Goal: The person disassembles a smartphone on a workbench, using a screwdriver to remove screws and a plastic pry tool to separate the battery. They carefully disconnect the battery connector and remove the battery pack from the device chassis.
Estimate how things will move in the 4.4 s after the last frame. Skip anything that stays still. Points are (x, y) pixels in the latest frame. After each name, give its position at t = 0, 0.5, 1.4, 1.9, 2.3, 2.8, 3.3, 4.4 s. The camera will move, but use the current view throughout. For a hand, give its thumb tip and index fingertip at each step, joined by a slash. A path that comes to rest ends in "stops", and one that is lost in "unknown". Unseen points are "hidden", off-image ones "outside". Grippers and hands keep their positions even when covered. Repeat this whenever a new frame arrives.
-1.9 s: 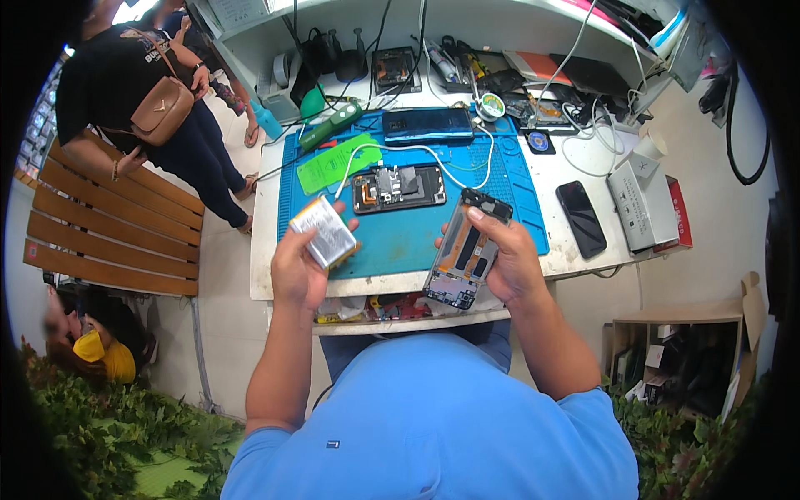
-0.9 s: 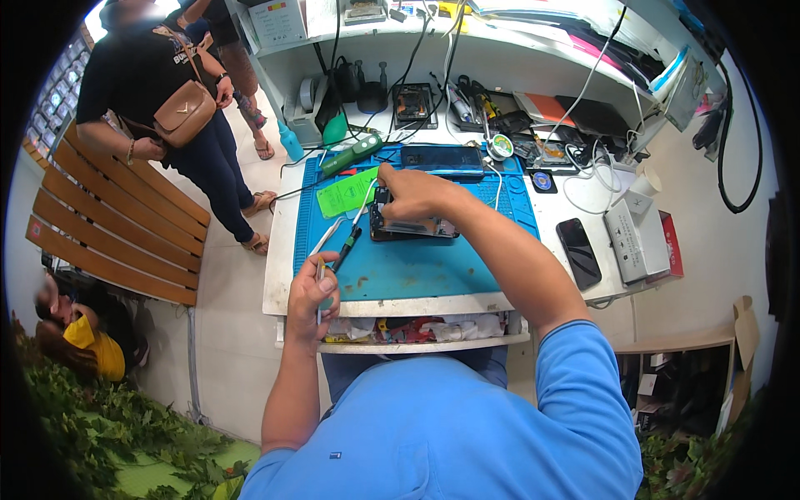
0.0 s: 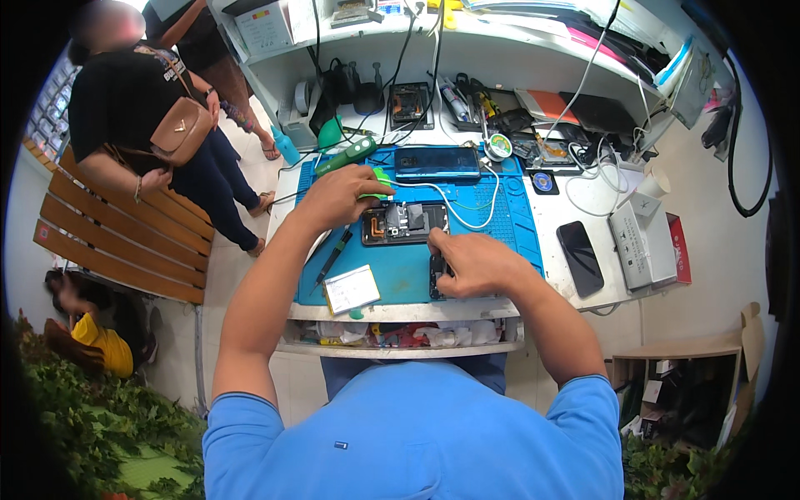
phone midframe with orange flex cable: (450, 272) (457, 273) (468, 270) (444, 243) (404, 231) (403, 229) (397, 206) (374, 180)
opened black phone body: (405, 224) (405, 224) (405, 224) (405, 224) (405, 224) (405, 224) (394, 215) (372, 186)
left hand: (376, 204)/(390, 193) (379, 204)/(386, 198) (378, 208)/(377, 202) (374, 207)/(381, 201) (332, 223)/(335, 213) (337, 242)/(339, 230) (332, 241)/(334, 229) (328, 257)/(327, 240)
right hand: (447, 281)/(444, 254) (456, 278)/(452, 253) (461, 269)/(455, 244) (418, 222)/(408, 212) (384, 209)/(377, 205) (411, 253)/(414, 215) (409, 228)/(416, 199) (387, 199)/(389, 173)

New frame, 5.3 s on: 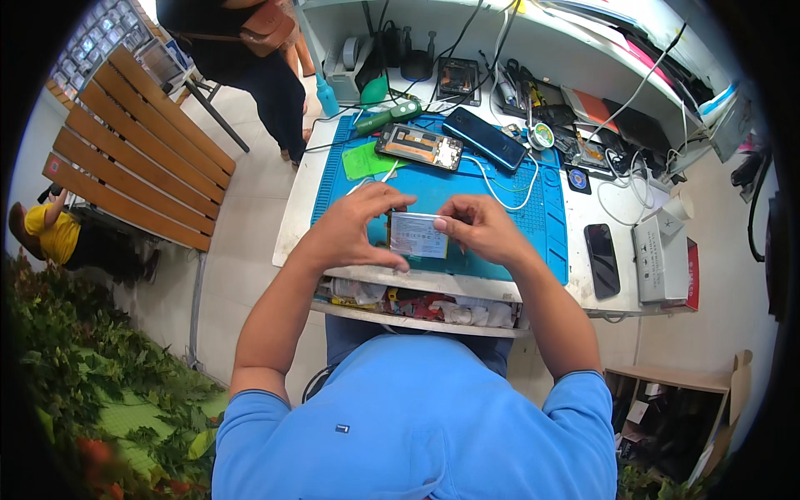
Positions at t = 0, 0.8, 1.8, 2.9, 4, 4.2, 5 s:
silver-white phone battery: (419, 235) (449, 234) (446, 237) (444, 238) (457, 243) (459, 240) (443, 229)
black and yellow screwdriver: hidden hidden (338, 49) (416, 231) (457, 228) (460, 235) (462, 245)
left hand: (404, 264)/(415, 205) (419, 233)/(424, 217) (351, 45)/(334, 42) (424, 237)/(426, 219) (463, 242)/(467, 225) (469, 242)/(471, 229) (463, 260)/(471, 243)
right hand: (432, 226)/(436, 227) (444, 288)/(452, 252) (457, 265)/(462, 239) (455, 258)/(469, 227) (451, 261)/(474, 221) (450, 263)/(475, 220) (482, 259)/(473, 224)

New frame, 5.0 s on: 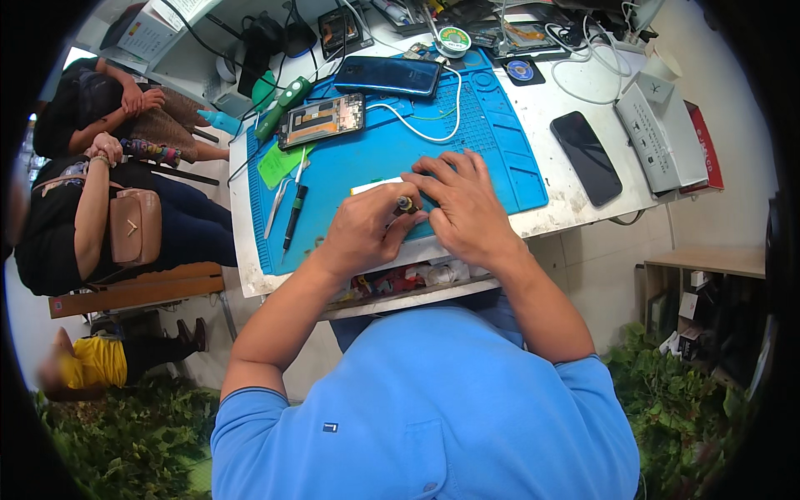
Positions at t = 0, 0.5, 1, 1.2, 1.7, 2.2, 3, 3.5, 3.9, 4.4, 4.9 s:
silver-white phone battery: (379, 195) (384, 202) (384, 202) (394, 200) (390, 201) (384, 203) (387, 200) (385, 201) (377, 182) (390, 191) (390, 194)
black and yellow screwdriver: (404, 204) (341, 174) (328, 191) (378, 165) (371, 170) (336, 176) (375, 214) (284, 227) (279, 230) (333, 174) (354, 199)
left hand: (414, 219)/(411, 199) (364, 189)/(350, 173) (353, 201)/(338, 188) (388, 180)/(377, 163) (388, 184)/(379, 163) (359, 185)/(346, 172) (393, 219)/(382, 202) (313, 224)/(289, 218) (309, 226)/(282, 218) (350, 185)/(337, 162) (370, 209)/(359, 190)
right hand: (436, 209)/(411, 175) (412, 216)/(412, 175) (411, 218)/(412, 176) (410, 217)/(414, 174) (412, 217)/(415, 173) (413, 218)/(412, 176) (417, 219)/(410, 176) (405, 204)/(400, 168) (397, 186)/(396, 166) (418, 215)/(417, 170) (416, 216)/(416, 172)

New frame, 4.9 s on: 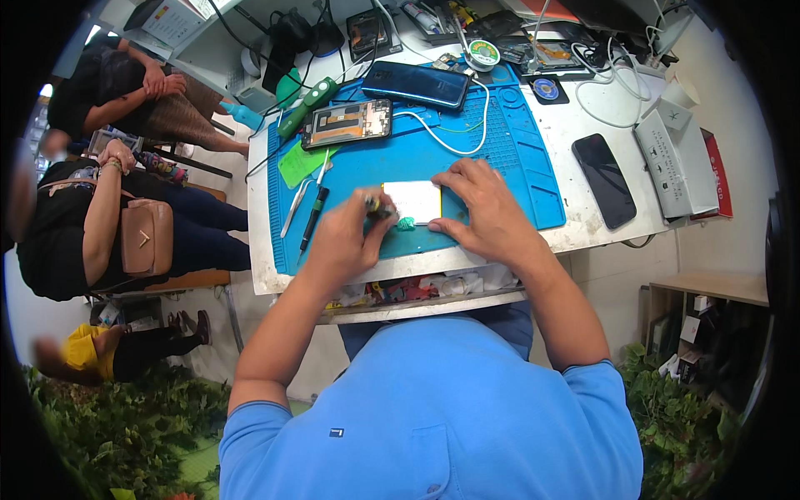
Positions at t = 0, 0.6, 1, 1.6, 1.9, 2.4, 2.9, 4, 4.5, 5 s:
silver-white phone battery: (411, 203) (413, 201) (420, 199) (427, 204) (412, 202) (409, 202) (418, 198) (416, 195) (415, 194) (408, 198)
black and yellow screwdriver: (375, 205) (386, 207) (402, 159) (422, 165) (382, 170) (369, 183) (406, 203) (394, 181) (387, 179) (355, 193)
left hand: (391, 216)/(382, 197) (406, 218)/(399, 202) (414, 182)/(408, 160) (433, 179)/(428, 159) (399, 191)/(391, 167) (385, 201)/(377, 179) (414, 222)/(412, 204) (402, 202)/(394, 181) (401, 199)/(389, 179) (374, 216)/(364, 190)
right hand: (435, 227)/(438, 182) (434, 227)/(435, 182) (432, 227)/(441, 181) (431, 227)/(445, 165) (431, 230)/(439, 169) (434, 229)/(436, 182) (436, 229)/(436, 181) (416, 230)/(411, 224) (417, 215)/(417, 209) (417, 204)/(431, 196)

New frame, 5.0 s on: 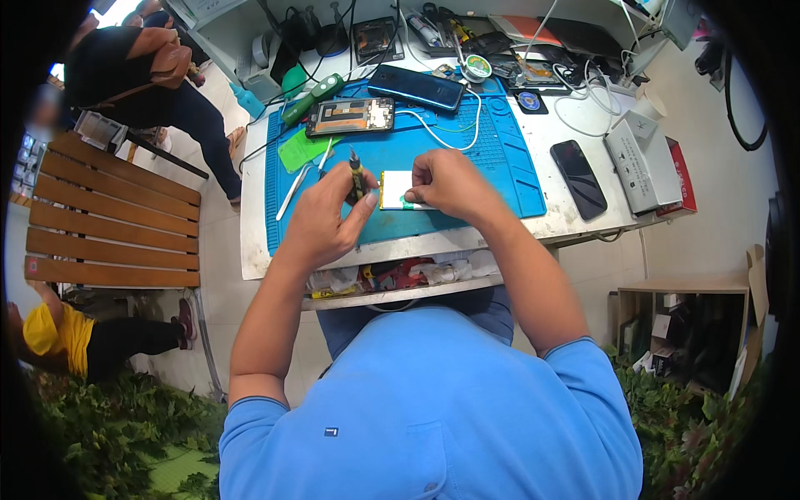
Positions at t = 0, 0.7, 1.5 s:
black and yellow screwdriver: (358, 179) (357, 187) (352, 211)
left hand: (376, 199)/(368, 175) (400, 230)/(408, 205) (243, 99)/(235, 90)
right hand: (410, 197)/(423, 190) (419, 192)/(423, 185) (406, 242)/(413, 205)

